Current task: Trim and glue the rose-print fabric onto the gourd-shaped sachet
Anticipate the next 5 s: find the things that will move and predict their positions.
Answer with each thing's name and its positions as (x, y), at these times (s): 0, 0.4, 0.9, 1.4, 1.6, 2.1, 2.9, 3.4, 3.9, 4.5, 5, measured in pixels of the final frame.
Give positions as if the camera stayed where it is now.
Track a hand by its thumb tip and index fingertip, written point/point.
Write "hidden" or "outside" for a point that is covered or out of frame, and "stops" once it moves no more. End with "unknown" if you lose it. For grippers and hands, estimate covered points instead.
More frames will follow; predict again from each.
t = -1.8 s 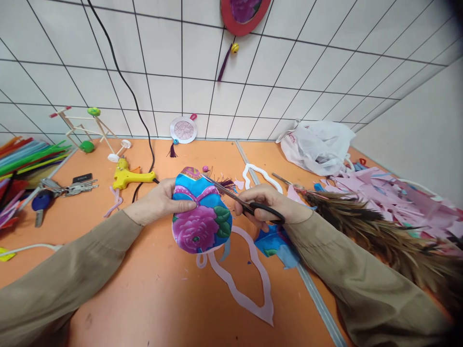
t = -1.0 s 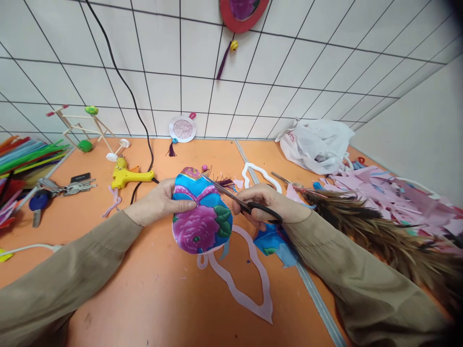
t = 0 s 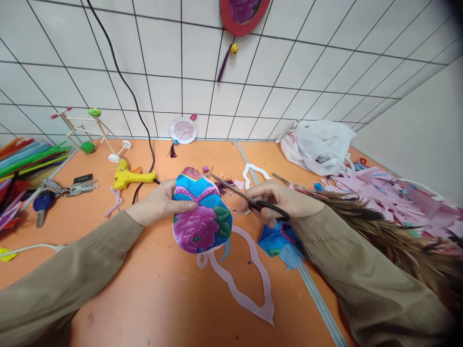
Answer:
rose-print gourd-shaped sachet: (201, 214) (195, 225) (201, 315) (218, 322) (219, 324) outside outside outside outside stops
black-handled scissors: (251, 201) (247, 190) (248, 213) (250, 216) (249, 218) (261, 261) stops
left hand: (201, 206)/(199, 200) (194, 212)/(192, 205) (203, 308)/(205, 274) (225, 323)/(219, 261) (224, 326)/(218, 255) (226, 336)/(220, 285) (221, 328)/(209, 311) (222, 320)/(204, 318) (221, 319)/(207, 323) (220, 319)/(213, 312) (218, 318)/(218, 308)
right hand: (254, 218)/(242, 211) (246, 201)/(246, 190) (250, 222)/(250, 212) (249, 224)/(254, 214) (253, 231)/(252, 214) (214, 312)/(229, 295) (208, 296)/(221, 289) (212, 286)/(213, 265) (223, 297)/(223, 307) (214, 308)/(209, 270) (212, 306)/(213, 286)

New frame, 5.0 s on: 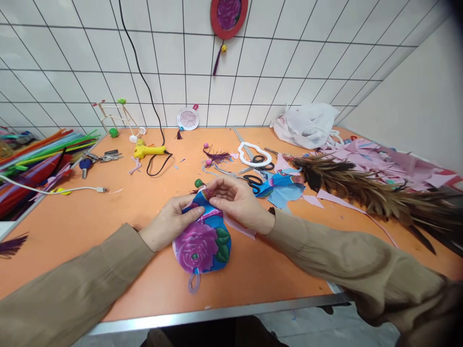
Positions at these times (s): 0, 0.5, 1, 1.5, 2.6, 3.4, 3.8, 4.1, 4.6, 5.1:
rose-print gourd-shaped sachet: (203, 235) (202, 234) (200, 225) (201, 222) (199, 220) (199, 221) (199, 224) stops
black-handled scissors: (241, 177) (241, 177) (242, 178) (243, 182) (227, 191) (227, 196) stops
left hand: (211, 208)/(212, 212) (210, 208)/(209, 208) (205, 200)/(200, 204) (202, 199)/(200, 201) (202, 196)/(201, 199) (201, 197)/(203, 200) stops
right hand: (206, 201)/(208, 193) (214, 188)/(214, 188) (251, 182)/(247, 179) (247, 188)/(239, 174) (228, 202)/(220, 197) (233, 205)/(220, 203) (229, 206)/(219, 205) stops

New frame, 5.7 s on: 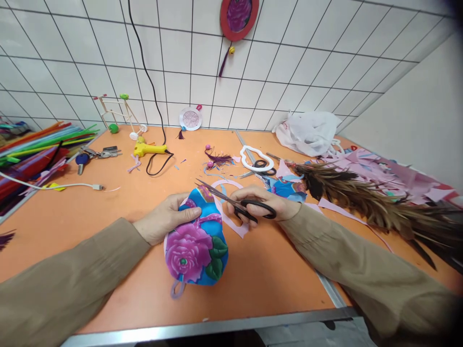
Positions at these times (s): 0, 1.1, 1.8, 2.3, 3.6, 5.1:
rose-print gourd-shaped sachet: (195, 241) (193, 249) (193, 246) (194, 246) (185, 257) (178, 260)
black-handled scissors: (235, 203) (240, 208) (237, 208) (232, 207) (246, 212) (250, 217)
left hand: (208, 211)/(207, 211) (211, 221)/(211, 219) (210, 218)/(211, 216) (209, 217)/(211, 215) (207, 230)/(208, 228) (201, 244)/(208, 243)
right hand: (248, 210)/(233, 214) (252, 212)/(235, 218) (249, 215)/(232, 220) (239, 216)/(228, 217) (259, 214)/(242, 225) (265, 236)/(253, 230)

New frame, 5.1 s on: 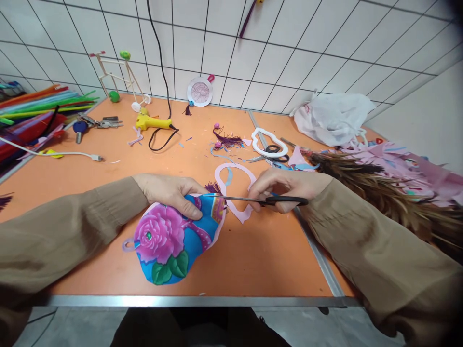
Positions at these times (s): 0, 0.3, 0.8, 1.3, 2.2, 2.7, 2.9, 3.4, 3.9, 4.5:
black-handled scissors: (259, 200) (261, 200) (263, 201) (255, 202) (255, 203) (256, 203) (259, 187) (250, 171) (238, 156) (238, 156)
left hand: (204, 223)/(210, 223) (205, 224)/(209, 225) (206, 224)/(211, 224) (206, 226)/(214, 225) (206, 226)/(214, 223) (206, 226)/(211, 224) (205, 224)/(211, 223) (205, 222)/(217, 220) (204, 223)/(222, 219) (206, 222)/(221, 221)
right hand: (274, 221)/(259, 215) (274, 219)/(264, 214) (281, 221)/(264, 215) (270, 221)/(255, 217) (269, 215)/(255, 216) (270, 220)/(256, 216) (262, 199)/(251, 196) (258, 173)/(252, 170) (229, 182)/(222, 182) (224, 183)/(227, 194)

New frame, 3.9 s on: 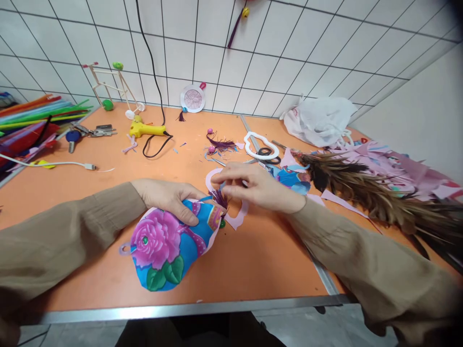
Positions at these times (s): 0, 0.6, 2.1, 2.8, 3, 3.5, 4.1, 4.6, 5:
rose-print gourd-shaped sachet: (175, 241) (176, 238) (184, 234) (199, 189) (205, 159) (197, 173) (196, 175) (193, 171) (188, 164)
black-handled scissors: (223, 164) (223, 164) (223, 164) (223, 164) (223, 164) (223, 164) (223, 164) (223, 164) (233, 164)
left hand: (199, 229)/(217, 223) (201, 228)/(216, 226) (203, 220)/(209, 222) (195, 180)/(198, 179) (144, 113)/(181, 135) (199, 164)/(199, 163) (198, 166)/(198, 164) (201, 175)/(197, 164) (201, 169)/(194, 160)
right hand: (222, 186)/(216, 186) (217, 188)/(221, 198) (209, 200)/(205, 192) (218, 176)/(227, 181) (231, 153)/(237, 162) (227, 161)/(227, 182) (218, 178)/(223, 187) (240, 158)/(238, 163) unknown

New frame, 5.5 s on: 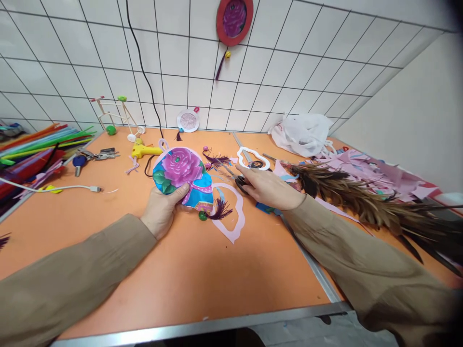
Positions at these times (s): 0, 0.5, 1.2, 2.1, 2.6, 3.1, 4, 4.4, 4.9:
rose-print gourd-shaped sachet: (183, 179) (181, 178) (174, 174) (175, 176) (180, 178) stops
black-handled scissors: (238, 179) (236, 166) (227, 191) (223, 196) (221, 196) stops
left hand: (197, 184)/(190, 176) (195, 182)/(189, 176) (187, 174)/(180, 170) (187, 176)/(182, 176) (192, 179)/(186, 177) (192, 179)/(187, 177) (186, 178)/(185, 175) (190, 181)/(189, 178) (190, 182)/(189, 180)
right hand: (242, 186)/(233, 175) (239, 177)/(230, 163) (230, 202)/(224, 206) (227, 203)/(220, 210) (222, 202)/(215, 211) (218, 202)/(217, 210) (228, 207)/(222, 214) (226, 204)/(221, 213) (221, 205)/(219, 213)

